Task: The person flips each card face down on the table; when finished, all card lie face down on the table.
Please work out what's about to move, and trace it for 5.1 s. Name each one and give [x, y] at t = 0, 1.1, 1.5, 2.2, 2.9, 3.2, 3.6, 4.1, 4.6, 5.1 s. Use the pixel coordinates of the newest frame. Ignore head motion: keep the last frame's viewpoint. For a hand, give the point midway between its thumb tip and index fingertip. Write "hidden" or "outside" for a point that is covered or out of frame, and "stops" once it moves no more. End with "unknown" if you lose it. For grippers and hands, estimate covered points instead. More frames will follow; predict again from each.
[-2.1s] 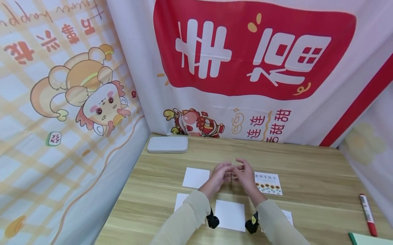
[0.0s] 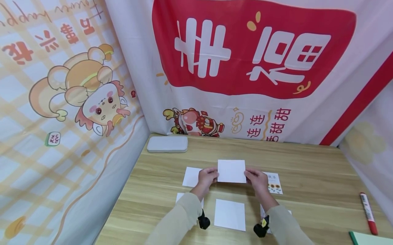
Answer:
white-backed card: [232, 171] [231, 174] [231, 178] stops
sunflower card with white back: [270, 183] [270, 183] [270, 183] [270, 183] [270, 183] [267, 181] [268, 181] [267, 181] [264, 177] [265, 178]
left hand: [215, 171] [215, 173] [216, 178] [215, 178] [236, 174] [253, 176] [257, 179] [255, 182] [255, 174] [261, 174]
right hand: [242, 170] [242, 175] [241, 180] [239, 182] [271, 180] [280, 183] [277, 184] [272, 183] [266, 176] [260, 169]

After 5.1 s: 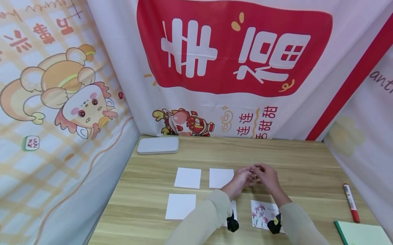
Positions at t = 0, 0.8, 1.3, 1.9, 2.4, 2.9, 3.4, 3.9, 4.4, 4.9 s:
sunflower card with white back: [254, 174] [254, 168] [256, 169] [257, 171] [257, 176] [258, 180] stops
left hand: [250, 171] [245, 172] [240, 172] [241, 172] [241, 177] [241, 183] [243, 185] [242, 184] [241, 185] [240, 202]
right hand: [250, 166] [256, 164] [266, 166] [269, 170] [267, 174] [268, 180] [269, 183] [271, 183] [274, 185] [280, 202]

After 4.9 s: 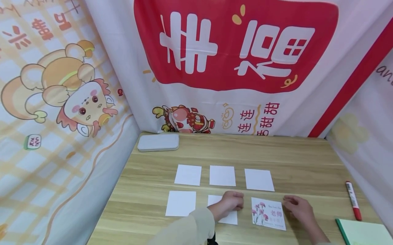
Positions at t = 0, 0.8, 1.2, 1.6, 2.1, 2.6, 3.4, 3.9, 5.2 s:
pink carnation card with white back: [268, 214] [264, 215] [264, 214] [263, 209] [263, 210] [265, 210] [267, 200] [265, 199] [265, 197]
left hand: [241, 199] [244, 204] [244, 201] [249, 195] [256, 193] [258, 196] [253, 199] [252, 198] [245, 191]
right hand: [281, 199] [271, 205] [269, 202] [263, 200] [257, 194] [259, 197] [268, 190] [267, 190] [276, 192]

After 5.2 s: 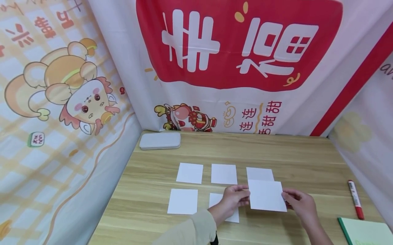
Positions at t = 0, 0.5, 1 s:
pink carnation card with white back: [267, 195] [267, 200] [267, 205]
left hand: [247, 190] [247, 195] [249, 201]
right hand: [278, 191] [278, 195] [279, 202]

